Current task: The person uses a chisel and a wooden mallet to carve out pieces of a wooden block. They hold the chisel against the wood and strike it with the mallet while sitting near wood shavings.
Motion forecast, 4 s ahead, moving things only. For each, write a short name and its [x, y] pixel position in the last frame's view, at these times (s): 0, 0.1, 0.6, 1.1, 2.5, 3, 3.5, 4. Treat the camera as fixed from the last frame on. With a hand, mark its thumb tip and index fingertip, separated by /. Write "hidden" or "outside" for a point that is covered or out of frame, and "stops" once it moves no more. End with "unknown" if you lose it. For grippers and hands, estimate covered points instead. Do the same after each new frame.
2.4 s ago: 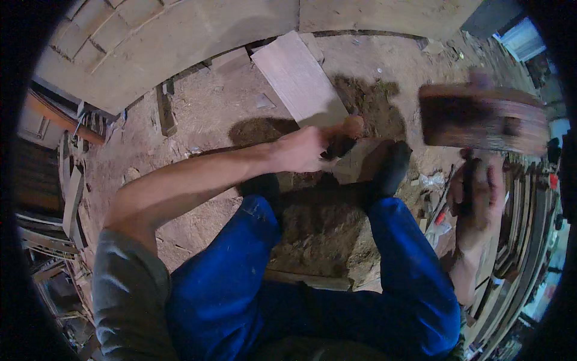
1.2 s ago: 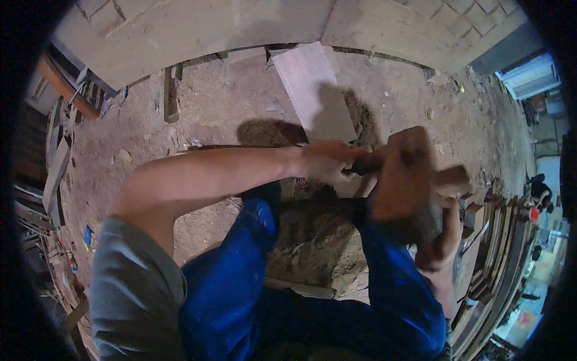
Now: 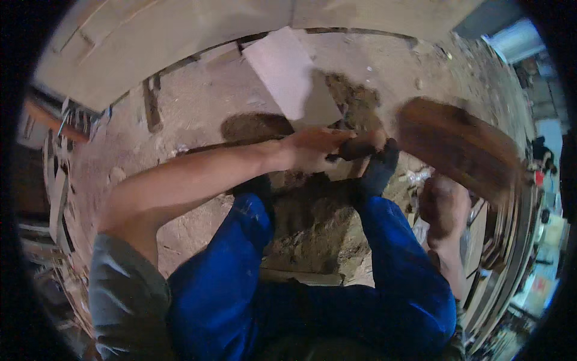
wooden mallet: [458, 152] [419, 151] [510, 169] [384, 148] [485, 191] [443, 164] [413, 156] [445, 177]
wooden-handled chisel: [350, 150] [347, 151] [362, 152] hidden [347, 156] [355, 154] [346, 153] [351, 152]
left hand: [345, 165]/[357, 141] [345, 166]/[356, 144] [343, 166]/[356, 141] [331, 162]/[349, 137] [332, 167]/[344, 149] [340, 169]/[356, 143] [326, 165]/[340, 142] [337, 164]/[348, 146]
right hand: [444, 194]/[437, 175] [429, 190]/[428, 168] [473, 202]/[478, 174] [406, 192]/[402, 183] [475, 217]/[451, 221] [421, 214]/[415, 184] [408, 197]/[399, 189] [406, 209]/[383, 204]

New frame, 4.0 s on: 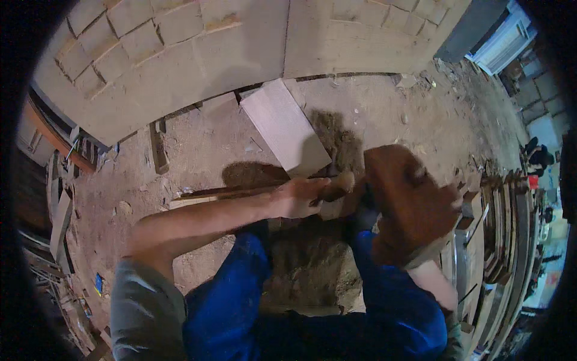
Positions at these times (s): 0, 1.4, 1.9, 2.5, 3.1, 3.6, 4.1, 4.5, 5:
wooden mallet: [410, 203] [349, 178] [456, 196] [394, 175] [446, 192] [375, 178] [344, 187] [342, 188] [442, 189]
wooden-handled chisel: [328, 193] hidden [320, 192] [317, 193] [322, 190] [306, 196] [310, 194] [314, 192] [317, 189]
left hand: [316, 205]/[325, 188] [305, 211]/[308, 197] [314, 206]/[323, 190] [311, 205]/[320, 191] [315, 204]/[321, 189] [308, 205]/[317, 189] [310, 211]/[325, 189] [307, 204]/[320, 182] [312, 204]/[328, 181]
right hand: [377, 236]/[357, 235] [379, 217]/[379, 193] [429, 226]/[417, 208] [398, 221]/[399, 216] [398, 226]/[395, 221] [384, 227]/[379, 221] [379, 234]/[373, 227] [375, 228]/[371, 218] [421, 242]/[416, 229]

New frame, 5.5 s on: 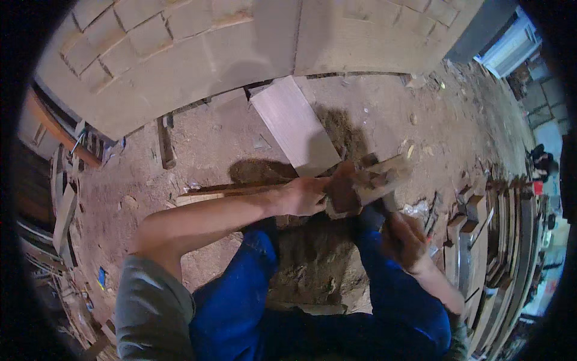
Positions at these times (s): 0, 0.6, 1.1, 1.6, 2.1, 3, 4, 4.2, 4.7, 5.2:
wooden mallet: [370, 188] [341, 215] [472, 180] [430, 189] [471, 195] [399, 185] [473, 185] [401, 185] [365, 191] [397, 185]
wooden-handled chisel: [339, 183] [336, 177] [355, 188] [343, 191] [349, 190] [340, 186] [345, 187] [336, 191] [340, 192] [342, 193]
left hand: [331, 200]/[342, 184] [330, 200]/[336, 186] [343, 206]/[356, 189] [337, 203]/[358, 181] [335, 203]/[352, 184] [335, 204]/[347, 185] [334, 203]/[348, 184] [334, 205]/[352, 183] [328, 211]/[343, 188] [333, 204]/[349, 187]
right hand: [406, 221]/[398, 229] [379, 245]/[375, 239] [458, 221]/[438, 221] [428, 237]/[418, 249] [463, 239]/[438, 254] [409, 224]/[408, 220] [428, 227]/[421, 237] [400, 238]/[402, 235] [382, 226]/[379, 242] [400, 235]/[406, 229]

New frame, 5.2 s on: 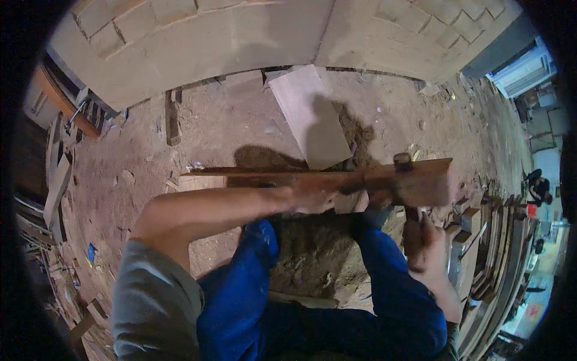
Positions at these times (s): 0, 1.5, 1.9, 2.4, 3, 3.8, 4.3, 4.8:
wooden mallet: [408, 187] [452, 225] [437, 181] [401, 187] [370, 195] [373, 184] [440, 163] [394, 155]
wooden-handled chisel: [345, 188] [347, 186] [350, 186] [342, 192] [335, 179] [342, 182] [345, 183] [338, 184]
left hand: [335, 198]/[352, 182] [341, 198]/[352, 183] [337, 200]/[353, 183] [334, 202]/[349, 188] [329, 199]/[346, 178] [334, 200]/[347, 181] [325, 196]/[328, 186] [329, 190]/[330, 183]
right hand: [408, 235]/[412, 230] [408, 245]/[406, 229] [433, 241]/[426, 226] [416, 263]/[401, 242] [399, 235]/[388, 242] [404, 221]/[396, 226] [430, 201]/[411, 216] [414, 191]/[399, 214]

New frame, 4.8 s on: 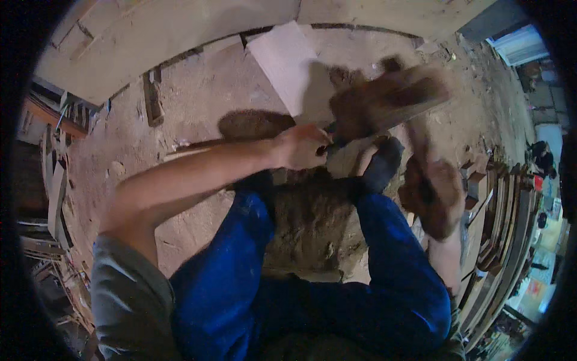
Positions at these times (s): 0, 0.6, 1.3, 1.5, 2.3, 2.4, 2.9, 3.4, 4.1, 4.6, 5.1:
wooden mallet: [392, 104] [486, 66] [385, 87] [351, 96] [369, 102] [382, 79] [372, 85] outside [381, 20] [357, 44] [359, 44]
wooden-handled chisel: [334, 144] [338, 134] [345, 134] [325, 143] [340, 142] [341, 131] [340, 130] [305, 122] [335, 121] stops
left hand: [324, 152]/[325, 144] [328, 153]/[328, 142] [337, 150]/[336, 144] [323, 150]/[324, 144] [332, 149]/[326, 147] [330, 149]/[326, 147] [328, 148]/[322, 147] [311, 143]/[301, 143] [324, 141]/[317, 141] stops
right hand: [421, 147]/[403, 176] [499, 136]/[477, 98] [456, 130]/[436, 147] [421, 132]/[404, 132] [413, 136]/[401, 126] [416, 127]/[405, 126] [411, 116]/[411, 113] [481, 9]/[456, 23] outside/[443, 8] [407, 49]/[407, 65] [429, 1]/[428, 19]

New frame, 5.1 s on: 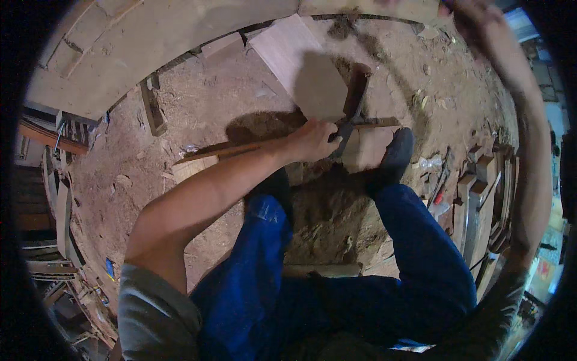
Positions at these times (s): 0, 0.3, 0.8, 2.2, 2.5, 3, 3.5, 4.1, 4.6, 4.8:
wooden mallet: [376, 41] [377, 41] hidden outside [383, 54] [422, 3] [434, 15] [413, 5] outside [403, 41]
wooden-handled chisel: [348, 119] [344, 119] [345, 119] [324, 108] stops
left hand: [342, 140]/[334, 139] [337, 139]/[329, 139] [342, 140]/[329, 140] [324, 136]/[318, 145] [326, 134]/[319, 142] [322, 135]/[315, 144] [329, 139]/[318, 145] stops
right hand: [451, 2]/[446, 17] [420, 48]/[423, 56] [435, 19]/[438, 39] [407, 19]/[398, 16] [398, 57]/[394, 56] [413, 48]/[408, 53] [445, 46]/[432, 60] [424, 44]/[413, 54] [450, 21]/[434, 33] [415, 55]/[409, 64]

